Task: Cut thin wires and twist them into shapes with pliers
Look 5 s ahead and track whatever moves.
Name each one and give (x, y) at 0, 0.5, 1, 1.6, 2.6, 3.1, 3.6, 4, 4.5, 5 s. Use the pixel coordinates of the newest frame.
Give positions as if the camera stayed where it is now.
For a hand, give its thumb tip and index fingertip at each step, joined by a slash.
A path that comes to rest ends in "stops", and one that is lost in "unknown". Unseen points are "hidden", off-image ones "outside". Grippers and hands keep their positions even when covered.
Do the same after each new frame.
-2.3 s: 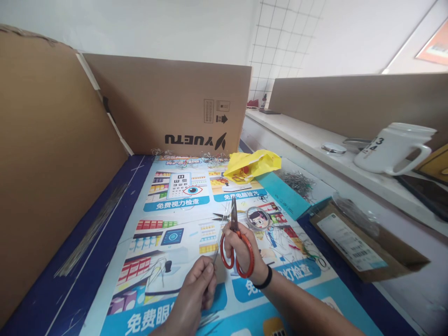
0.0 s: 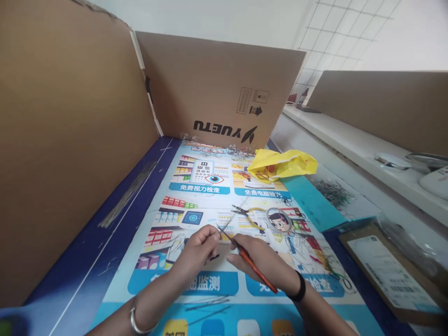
red-handled scissors: (246, 259) (246, 258) (251, 252) (254, 245) (248, 238) (245, 260) (252, 245) (261, 260) (255, 266) (253, 265)
small bunch of thin silver wires: (227, 224) (229, 225) (226, 221) (224, 220) (227, 255) (227, 245) (230, 239) (232, 221) (240, 224) (244, 227)
left hand: (221, 232)/(217, 243) (220, 233)/(219, 245) (218, 234)/(219, 241) (219, 232)/(218, 242) (231, 252)/(231, 263) (227, 252)/(235, 255) (226, 246)/(227, 260) (223, 240)/(228, 247) (228, 245)/(232, 244) (229, 247)/(231, 247)
right hand: (230, 258)/(234, 252) (229, 256)/(237, 259) (235, 254)/(238, 254) (238, 243)/(238, 243) (235, 237)/(237, 227) (230, 248)/(230, 244) (235, 240)/(235, 234) (247, 257)/(246, 254) (239, 265)/(242, 264) (237, 264)/(245, 265)

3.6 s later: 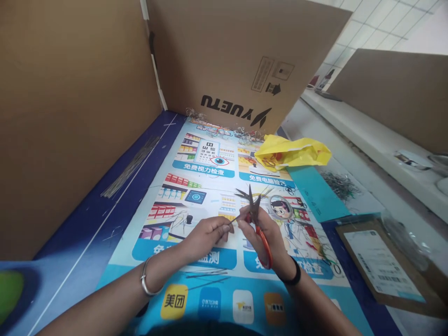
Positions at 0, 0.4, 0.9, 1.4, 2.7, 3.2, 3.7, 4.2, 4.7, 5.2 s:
red-handled scissors: (258, 227) (265, 241) (257, 246) (256, 245) (245, 234) (244, 234) (242, 235) (241, 237) (254, 245) (270, 201)
small bunch of thin silver wires: (235, 219) (238, 203) (246, 207) (249, 210) (223, 222) (221, 224) (220, 223) (219, 223) (220, 223) (221, 227)
left hand: (231, 226)/(230, 239) (229, 220)/(232, 227) (233, 225)/(236, 225) (234, 227)/(235, 227) (223, 228)/(221, 229) (221, 231)/(221, 229) (220, 230)/(220, 228) (220, 228)/(221, 226) (222, 227)/(220, 230) (220, 234)/(222, 232)
right hand: (241, 221)/(241, 215) (250, 237)/(249, 235) (242, 244)/(245, 243) (241, 243)/(248, 245) (236, 241)/(239, 244) (236, 240)/(233, 242) (234, 240)/(231, 243) (230, 242)/(237, 244) (236, 243)/(243, 252) (258, 199)/(256, 191)

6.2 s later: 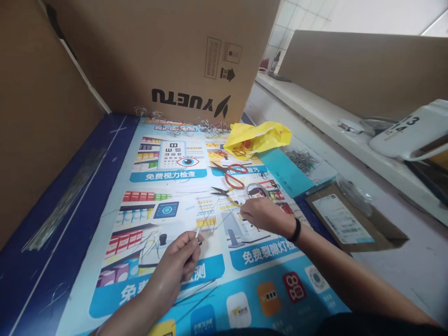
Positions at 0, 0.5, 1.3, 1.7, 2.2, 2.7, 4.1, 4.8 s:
small bunch of thin silver wires: (197, 232) (196, 234) (195, 235) (195, 235) (194, 234) (197, 237) (195, 242) (190, 225)
left hand: (200, 237)/(202, 241) (200, 238)/(201, 244) (198, 237)/(196, 249) (199, 237)/(197, 248) (198, 236)/(197, 245) (199, 239)/(199, 246) (202, 245)/(201, 254) (196, 224)/(199, 231)
right hand: (243, 209)/(248, 215) (238, 219)/(235, 222) (229, 217)/(233, 219) (226, 216)/(231, 217) (215, 215)/(220, 216) (201, 191)/(205, 192) (202, 200)/(205, 203) (227, 212)/(225, 208)

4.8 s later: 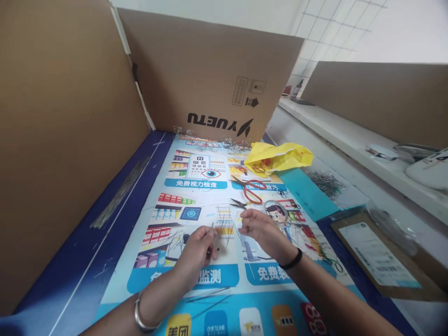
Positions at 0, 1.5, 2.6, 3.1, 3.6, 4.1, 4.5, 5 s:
small bunch of thin silver wires: (212, 228) (204, 218) (213, 218) (215, 215) (210, 210) (217, 222) (221, 220) (218, 226)
left hand: (218, 227)/(219, 235) (198, 210)/(200, 213) (217, 222)/(218, 225) (217, 221)/(219, 224) (212, 215)/(215, 219) (218, 224)/(220, 228) (221, 229)/(225, 223) (215, 225)/(220, 227)
right hand: (246, 221)/(244, 217) (226, 227)/(225, 223) (217, 243)/(215, 244) (200, 265)/(203, 270) (196, 261)/(200, 264) (225, 233)/(223, 237) (223, 234)/(220, 238) (222, 232)/(219, 228)

